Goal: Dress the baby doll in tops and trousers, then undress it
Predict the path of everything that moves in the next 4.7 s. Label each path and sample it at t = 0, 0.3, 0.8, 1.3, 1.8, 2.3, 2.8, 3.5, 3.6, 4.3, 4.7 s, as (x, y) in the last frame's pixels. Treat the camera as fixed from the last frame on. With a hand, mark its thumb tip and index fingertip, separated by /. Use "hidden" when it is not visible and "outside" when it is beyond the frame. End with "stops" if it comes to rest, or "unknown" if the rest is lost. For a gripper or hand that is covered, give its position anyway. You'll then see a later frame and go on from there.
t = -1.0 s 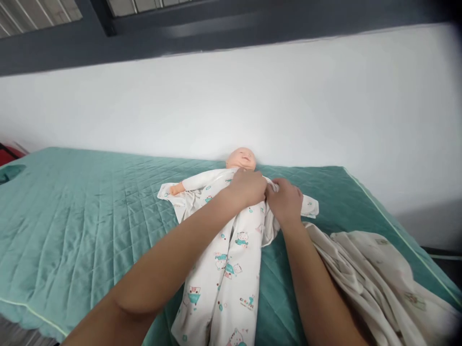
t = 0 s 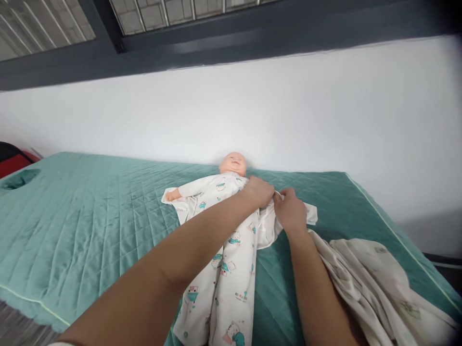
baby doll: (227, 190) (221, 187) (212, 183) (217, 190) (223, 194) stops
white trousers with teal print: (222, 269) (222, 269) (222, 269) (222, 269) (222, 269) (212, 249) (210, 264) (211, 275) (211, 275) (211, 285) (208, 289)
white top with teal print: (269, 221) (266, 218) (263, 215) (266, 217) (259, 219) stops
left hand: (266, 199)/(269, 194) (257, 188)/(262, 184) (244, 181)/(250, 177) (254, 188)/(258, 186) (213, 181)/(215, 176) (220, 186)/(215, 177) (224, 193)/(217, 192) (193, 204)/(198, 214) (187, 212)/(194, 219) (186, 229)/(191, 227) (184, 229)/(190, 229)
right hand: (276, 193)/(279, 194) (285, 191)/(285, 192) (289, 189)/(291, 192) (289, 190)/(288, 190) (263, 188)/(263, 184) (227, 198)/(232, 181) unknown

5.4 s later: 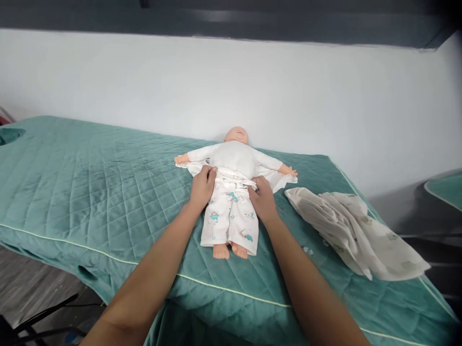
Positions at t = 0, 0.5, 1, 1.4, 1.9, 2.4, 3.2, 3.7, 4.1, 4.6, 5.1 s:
white trousers with teal print: (231, 211) (230, 211) (231, 216) (230, 220) (231, 219) (230, 221) (229, 222) (230, 221) (230, 220) (231, 219) (232, 214)
left hand: (215, 168)/(215, 175) (214, 174)/(211, 185) (220, 193)/(214, 194) (219, 193)/(214, 192) (220, 198)/(218, 187) (221, 199)/(215, 196) (220, 199)/(211, 205) (220, 197)/(211, 202) (218, 196)/(214, 195) (218, 197)/(215, 193) (216, 197)/(215, 188)
right hand: (248, 184)/(250, 189) (248, 182)/(251, 187) (248, 187)/(251, 190) (244, 206)/(251, 216) (246, 205)/(248, 211) (245, 204)/(248, 211) (236, 211)/(246, 212) (241, 209)/(248, 216) (242, 214)/(245, 206) (246, 209)/(248, 205) (251, 203)/(251, 198)

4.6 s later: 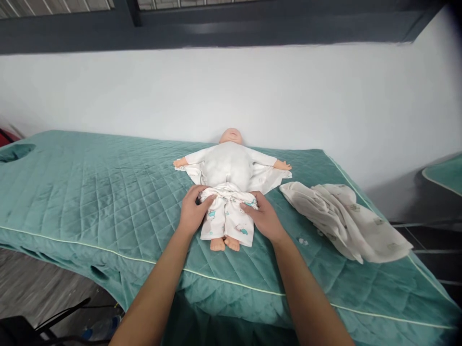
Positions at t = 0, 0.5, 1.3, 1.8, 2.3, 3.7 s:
white trousers with teal print: (227, 214) (229, 209) (230, 214) (229, 215) (229, 228) hidden
left hand: (214, 194)/(212, 191) (212, 194)/(212, 186) (224, 258)/(209, 202) (223, 244)/(209, 201) (215, 245)/(214, 213) unknown
right hand: (240, 203)/(243, 200) (245, 197)/(245, 194) (242, 203)/(245, 207) (229, 244)/(238, 219) (231, 243)/(243, 238) unknown

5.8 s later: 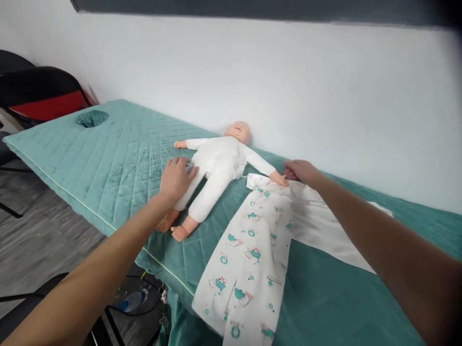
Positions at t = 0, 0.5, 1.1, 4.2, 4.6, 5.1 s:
white trousers with teal print: (249, 259) (250, 286) outside hidden hidden hidden
white top with teal print: (329, 218) (318, 211) (348, 271) hidden hidden hidden
left hand: (199, 167)/(195, 168) (275, 265)/(278, 246) (370, 306)/(381, 293) outside outside outside

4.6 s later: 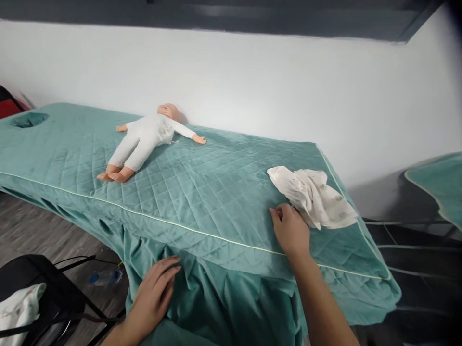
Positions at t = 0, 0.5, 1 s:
left hand: (171, 280)/(181, 268) (188, 258)/(198, 257) (200, 270)/(204, 283)
right hand: (273, 210)/(275, 213) (206, 258)/(205, 267) (198, 274)/(191, 270)

